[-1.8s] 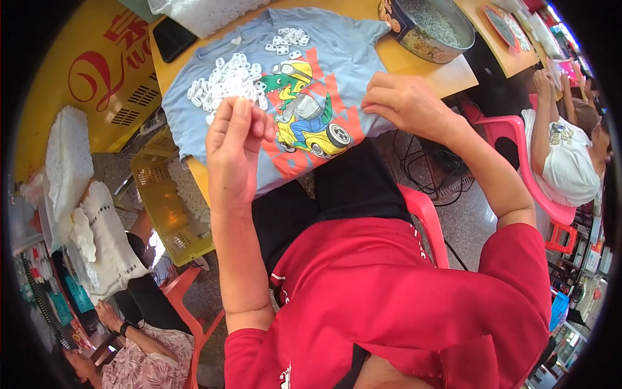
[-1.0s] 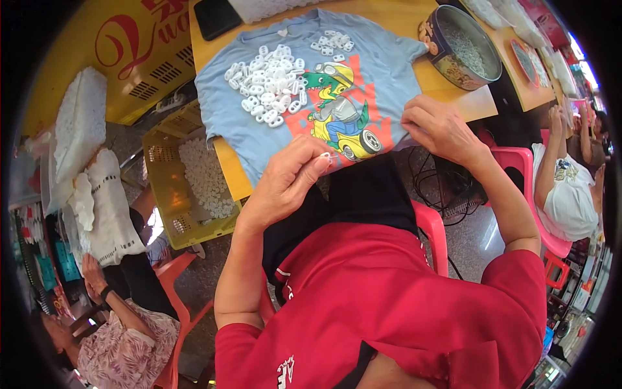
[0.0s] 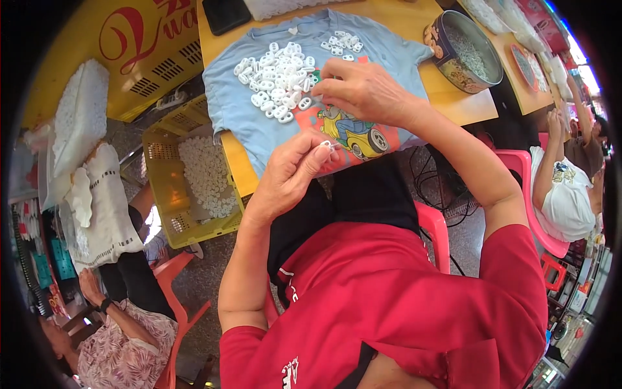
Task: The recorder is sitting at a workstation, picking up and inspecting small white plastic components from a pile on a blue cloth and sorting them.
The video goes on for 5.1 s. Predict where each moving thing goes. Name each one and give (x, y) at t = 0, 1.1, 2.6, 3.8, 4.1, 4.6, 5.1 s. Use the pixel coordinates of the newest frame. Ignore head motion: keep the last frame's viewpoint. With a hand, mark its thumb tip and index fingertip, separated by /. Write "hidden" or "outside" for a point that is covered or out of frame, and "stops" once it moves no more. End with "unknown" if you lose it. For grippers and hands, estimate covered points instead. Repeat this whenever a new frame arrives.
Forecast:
small white plastic two-hole insert: (328, 145) (311, 124) (340, 102) (355, 107) (354, 123) (346, 130) hidden
small white plastic two-hole shell: hidden hidden (354, 94) (360, 99) (357, 114) (348, 123) (340, 106)
left hand: (326, 148)/(333, 153) (309, 127)/(320, 137) (339, 106)/(347, 119) (357, 112)/(347, 83) (362, 129)/(368, 79) (353, 136)/(361, 83) (341, 121)/(322, 106)
right hand: (330, 99)/(322, 92) (337, 102)/(331, 92) (366, 92)/(351, 85) (376, 100)/(359, 88) (373, 113)/(357, 103) (362, 125)/(350, 116) (354, 104)/(338, 95)

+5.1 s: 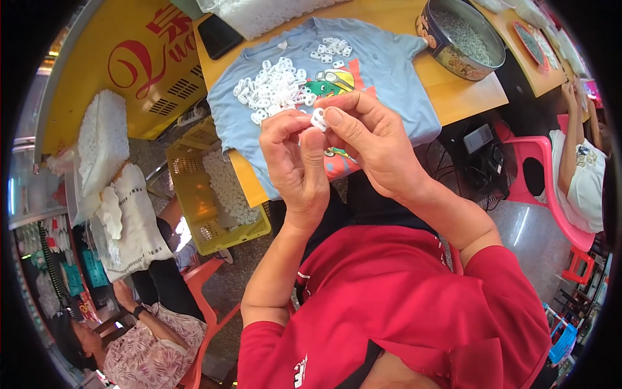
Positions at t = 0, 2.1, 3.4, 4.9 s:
left hand: (321, 134)/(302, 122) (264, 151)/(302, 108) (311, 121)/(320, 110) (334, 110)/(335, 105)
right hand: (333, 115)/(318, 108) (303, 151)/(284, 129) (341, 69)/(341, 61) (397, 63)/(395, 57)

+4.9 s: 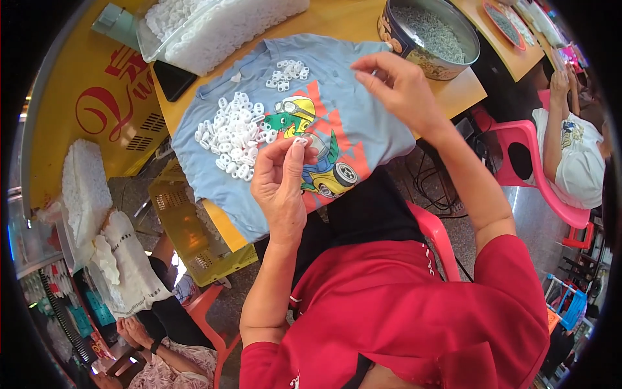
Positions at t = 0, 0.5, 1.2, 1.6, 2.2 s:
right hand: (360, 80)/(358, 73) (339, 70)/(340, 63) (326, 85)/(328, 79) (334, 72)/(334, 64) (331, 84)/(332, 76)

